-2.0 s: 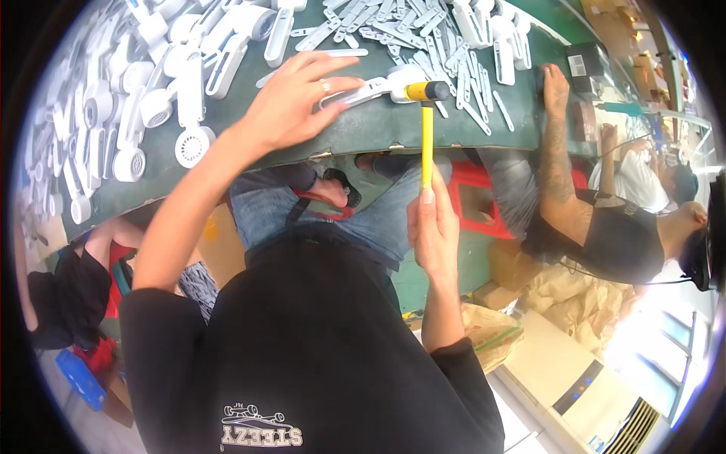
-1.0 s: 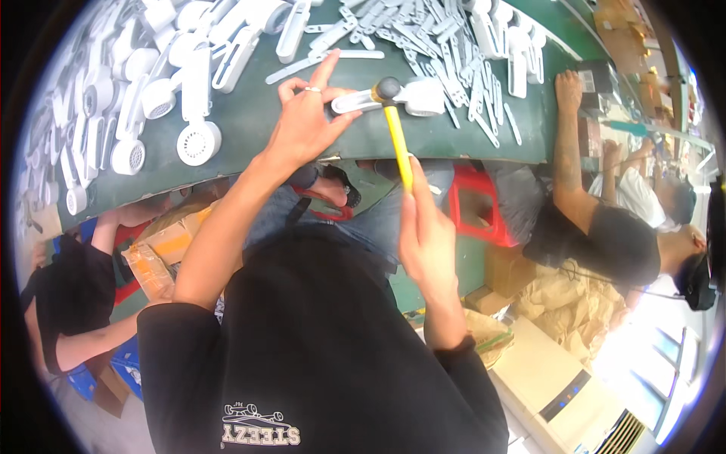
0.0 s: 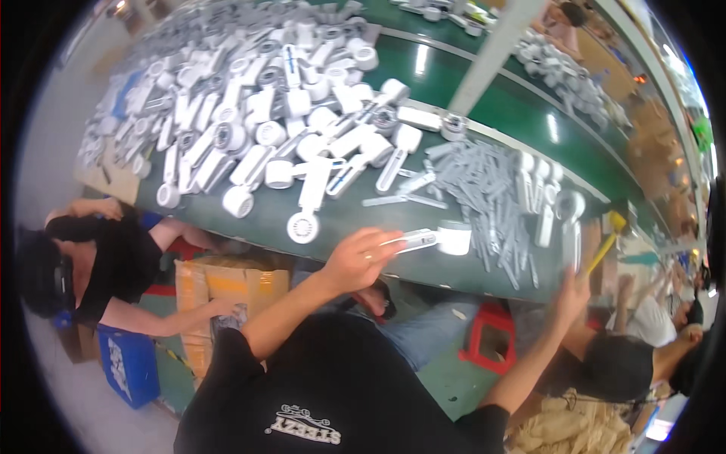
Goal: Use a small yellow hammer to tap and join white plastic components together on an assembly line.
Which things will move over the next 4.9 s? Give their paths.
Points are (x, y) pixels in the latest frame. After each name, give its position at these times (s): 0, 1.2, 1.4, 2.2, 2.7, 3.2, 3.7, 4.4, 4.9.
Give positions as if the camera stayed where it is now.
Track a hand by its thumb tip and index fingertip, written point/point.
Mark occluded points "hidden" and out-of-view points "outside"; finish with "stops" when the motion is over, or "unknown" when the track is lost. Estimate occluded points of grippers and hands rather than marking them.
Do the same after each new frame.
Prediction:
yellow hammer: (604, 246) (508, 248) (504, 245) (483, 225) (485, 232) (447, 220) (462, 224) (457, 280) (477, 283)
white handheld fan body: (571, 227) (407, 236) (407, 236) (414, 235) (408, 238) (409, 238) (413, 240) (421, 239) (427, 256)
left hand: (388, 252)/(400, 244) (322, 158)/(329, 142) (412, 162)/(428, 156) (409, 227)/(416, 228) (416, 245)/(422, 226) (409, 248)/(418, 236) (410, 249)/(427, 245) (419, 245)/(432, 246) (420, 249)/(437, 252)
right hand: (571, 264)/(569, 263) (476, 256)/(478, 242) (473, 255)/(473, 242) (446, 247)/(442, 237) (451, 256)/(447, 250) (439, 254)/(439, 246) (439, 249)/(435, 247) (448, 324)/(463, 300) (460, 324)/(471, 302)

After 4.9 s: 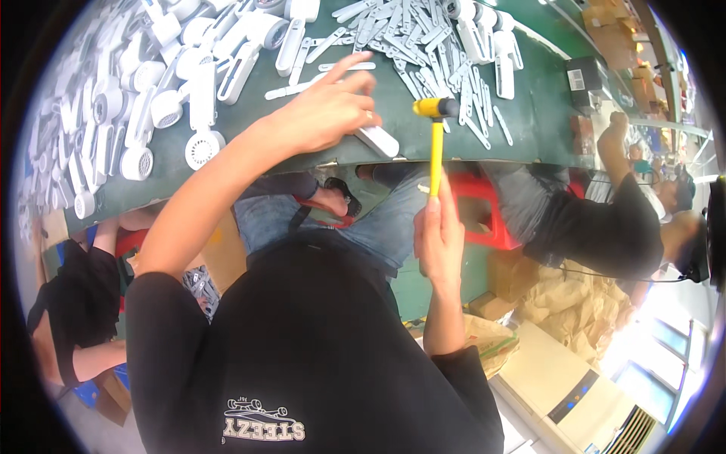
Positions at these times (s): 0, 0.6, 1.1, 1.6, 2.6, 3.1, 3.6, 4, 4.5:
yellow hammer: (437, 145) (422, 140) (407, 138) (382, 138) (519, 128) (540, 97) (581, 90) (424, 88) (400, 90)
white handheld fan body: (365, 131) (376, 108) (377, 112) (372, 114) (380, 131) (374, 120) (246, 107) (67, 242) hidden
white handheld fan body: (505, 62) (505, 62) (505, 62) (505, 62) (505, 62) (505, 62) (538, 65) (333, 113) (308, 107)
left hand: (351, 124)/(374, 121) (335, 136)/(350, 117) (334, 132)/(350, 116) (335, 134)/(317, 77) (330, 154)/(336, 116) (330, 147)/(344, 125) (202, 178)/(194, 162) (75, 254)/(69, 260) (72, 220)/(67, 225)
right hand: (430, 201)/(435, 171) (420, 208)/(430, 173) (409, 199)/(425, 161) (392, 200)/(406, 157) (471, 163)/(494, 146) (511, 122)/(526, 120) (549, 105)/(548, 108) (411, 124)/(409, 128) (396, 120)/(402, 136)

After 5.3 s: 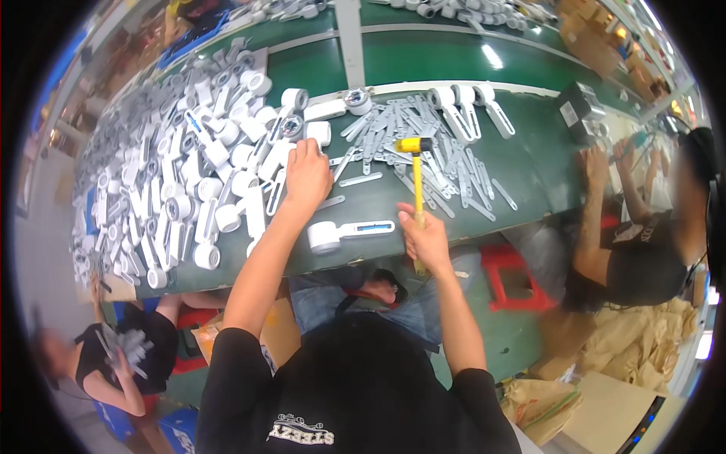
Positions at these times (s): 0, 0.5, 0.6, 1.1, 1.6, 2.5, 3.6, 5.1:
yellow hammer: (417, 185) (410, 195) (406, 197) (454, 191) (385, 190) (396, 189) (437, 234) (403, 231)
white handheld fan body: (347, 233) (347, 233) (347, 233) (329, 232) (319, 227) (337, 225) (351, 243) (348, 216)
gray plastic cover strip: (343, 166) (358, 216) (362, 225) (406, 230) (366, 221) (376, 222) hidden hidden
left hand: (330, 170)/(324, 164) (349, 212)/(344, 199) (349, 219)/(344, 207) (354, 239)/(353, 214) (356, 231)/(345, 190) (363, 229)/(374, 220) (366, 227)/(385, 224) (359, 233)/(365, 218)
right hand: (401, 215)/(397, 208) (389, 231)/(385, 217) (382, 238)/(380, 228) (424, 224)/(419, 224) (382, 220)/(382, 218) (384, 222)/(386, 225) (435, 275)/(440, 252) (401, 278)/(412, 251)

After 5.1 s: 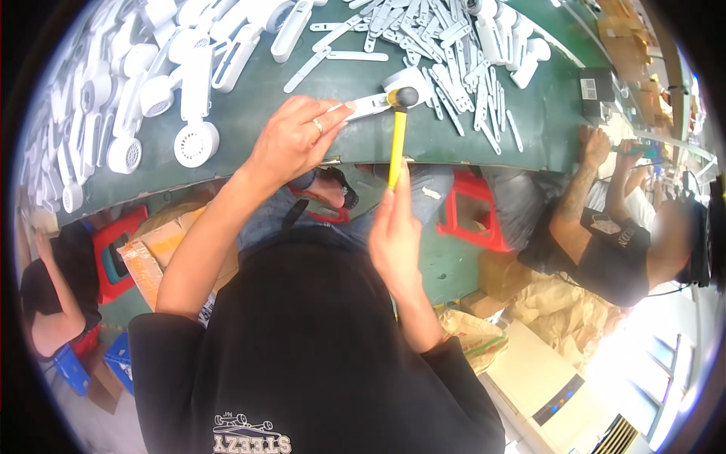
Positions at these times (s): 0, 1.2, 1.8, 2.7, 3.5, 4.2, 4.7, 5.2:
yellow hammer: (398, 136) (505, 120) (533, 61) (400, 92) (454, 84) (418, 88) (383, 81) (368, 84)
white handheld fan body: (382, 100) (374, 100) (365, 109) hidden hidden hidden hidden hidden
white handheld fan body: (530, 62) (530, 62) (520, 55) (349, 112) (320, 117) (321, 118) (323, 118) (334, 120)
left hand: (338, 127)/(353, 108) (327, 134)/(339, 112) (312, 140)/(323, 122) (73, 196)/(66, 191) (311, 36)/(315, 29) (324, 139)/(350, 121) (330, 132)/(332, 88) (331, 131)/(337, 120)
right hand: (386, 196)/(403, 164) (462, 156)/(495, 137) (507, 74)/(515, 85) (402, 139)/(388, 146) (415, 115)/(420, 98) (385, 135)/(378, 127) (370, 124)/(368, 120) (366, 127)/(373, 116)

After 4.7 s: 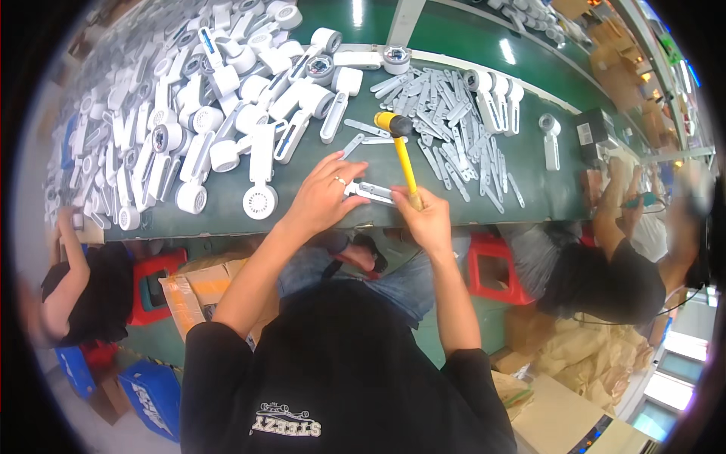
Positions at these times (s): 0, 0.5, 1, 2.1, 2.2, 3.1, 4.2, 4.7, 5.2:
yellow hammer: (404, 159) (393, 161) (411, 167) (420, 228) (425, 228) (425, 207) (408, 210) (501, 196) (538, 137)
white handheld fan body: (357, 188) (367, 190) (376, 189) (377, 191) (377, 191) (406, 181) (404, 183) (404, 186) (145, 255)
left hand: (364, 200)/(366, 165) (365, 200)/(369, 191) (369, 199)/(384, 192) (369, 196)/(385, 188) (370, 195)/(387, 187) (372, 202)/(384, 192) (372, 200)/(376, 173) (365, 208)/(375, 192) (158, 288)/(145, 285)
right hand: (395, 194)/(394, 191) (392, 197)/(397, 188) (405, 203)/(404, 195) (420, 274)/(428, 247) (425, 272)/(431, 246) (422, 260)/(435, 231) (413, 267)/(424, 235) (472, 233)/(499, 213) (511, 149)/(519, 159)

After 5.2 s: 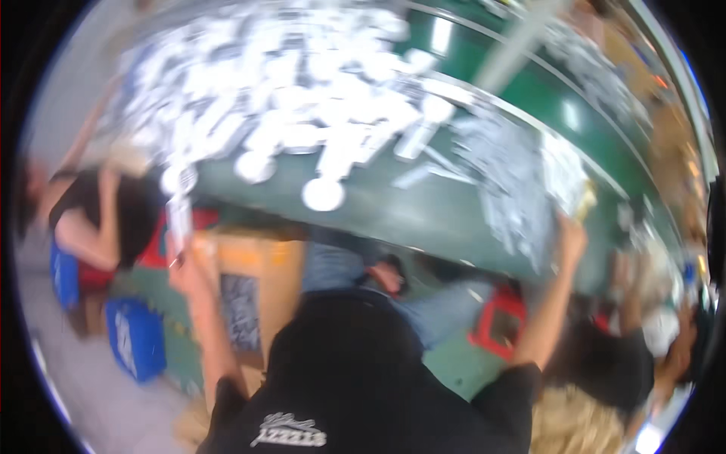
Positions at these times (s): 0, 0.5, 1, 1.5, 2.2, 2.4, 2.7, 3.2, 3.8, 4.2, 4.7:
yellow hammer: (583, 207) (625, 238) (561, 244) (516, 218) (516, 217) (503, 216) (510, 230) (451, 194) (468, 194) (491, 240) (460, 255)
white handheld fan body: (179, 207) (140, 156) hidden hidden hidden hidden hidden hidden hidden hidden hidden
white handheld fan body: (589, 215) (596, 213) (504, 227) (418, 225) (418, 225) (418, 225) (417, 226) (418, 207) (427, 211) (432, 215) (435, 212)
gray plastic cover strip: (437, 157) (437, 157) (437, 157) (437, 157) (438, 187) (438, 197) (460, 233) (434, 216) (439, 218) (444, 221) hidden
left hand: (184, 242)/(171, 235) (145, 175)/(135, 174) (159, 125)/(153, 126) (362, 161)/(372, 149) (431, 140)/(432, 137) (437, 199)/(434, 195) (417, 238)/(420, 207) (419, 219)/(432, 196) (425, 217)/(433, 208) (425, 217)/(440, 215) (427, 218)/(442, 214)
right hand: (557, 212)/(561, 224) (596, 245)/(603, 240) (519, 277)/(526, 262) (479, 241)/(481, 225) (483, 230)/(480, 223) (469, 238)/(467, 226) (467, 248)/(463, 243) (447, 226)/(447, 220) (447, 222)/(445, 223) (474, 277)/(478, 255) (453, 300)/(462, 278)

